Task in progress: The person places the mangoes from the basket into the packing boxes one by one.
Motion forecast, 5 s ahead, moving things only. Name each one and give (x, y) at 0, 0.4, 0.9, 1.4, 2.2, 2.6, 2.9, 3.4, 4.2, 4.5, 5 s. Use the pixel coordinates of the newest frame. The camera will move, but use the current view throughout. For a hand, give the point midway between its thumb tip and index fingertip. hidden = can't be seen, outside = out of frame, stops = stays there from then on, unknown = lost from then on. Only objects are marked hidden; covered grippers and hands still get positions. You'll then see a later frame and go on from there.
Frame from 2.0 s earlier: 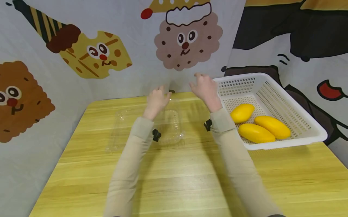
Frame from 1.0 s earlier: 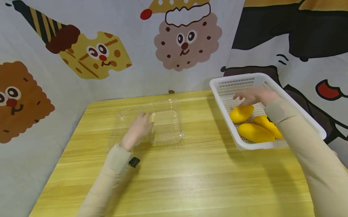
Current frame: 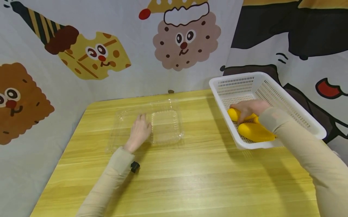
yellow mango: (241, 114) (241, 115) (242, 108) (241, 94) (197, 92) (180, 102) (170, 109) (164, 116) (157, 118) stops
right hand: (235, 117) (232, 116) (234, 106) (231, 91) (190, 92) (173, 99) (164, 107) (162, 110) (159, 113) (160, 116) (165, 109)

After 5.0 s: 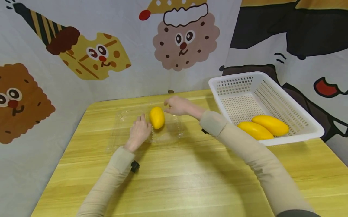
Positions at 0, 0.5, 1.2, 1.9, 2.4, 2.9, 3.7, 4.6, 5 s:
yellow mango: (270, 125) (270, 125) (270, 125) (270, 125) (268, 123) (266, 121) (247, 102) (208, 94) (191, 100)
right hand: (165, 109) (194, 100) (231, 103) (262, 122) unknown

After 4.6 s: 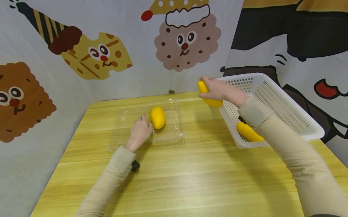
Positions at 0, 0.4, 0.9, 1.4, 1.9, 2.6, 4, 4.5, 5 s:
yellow mango: (209, 95) (192, 100) (176, 104) (171, 109) (170, 112) (172, 117) stops
right hand: (201, 88) (184, 93) (171, 97) (167, 102) (166, 106) (168, 106) (215, 100) (238, 121) (243, 133)

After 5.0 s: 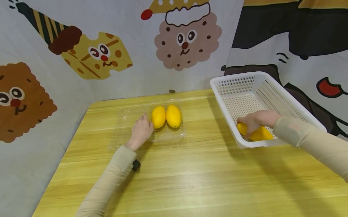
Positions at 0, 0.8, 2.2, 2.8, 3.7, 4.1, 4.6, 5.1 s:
yellow mango: (254, 131) (252, 132) (218, 106) (189, 112) (167, 125) (167, 130) stops
right hand: (244, 133) (237, 129) (210, 106) (181, 113) (160, 126) (161, 131) (166, 119) (181, 106)

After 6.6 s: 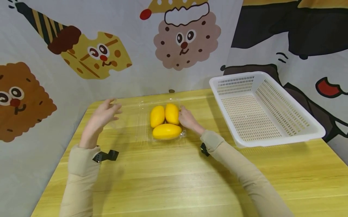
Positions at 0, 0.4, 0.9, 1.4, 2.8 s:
clear plastic clamshell box: (151, 121) (160, 118) (166, 117) (167, 119) hidden
left hand: (118, 99) (138, 97) (151, 107) (154, 110) unknown
right hand: (180, 108) (180, 106) (183, 102) (179, 102) unknown

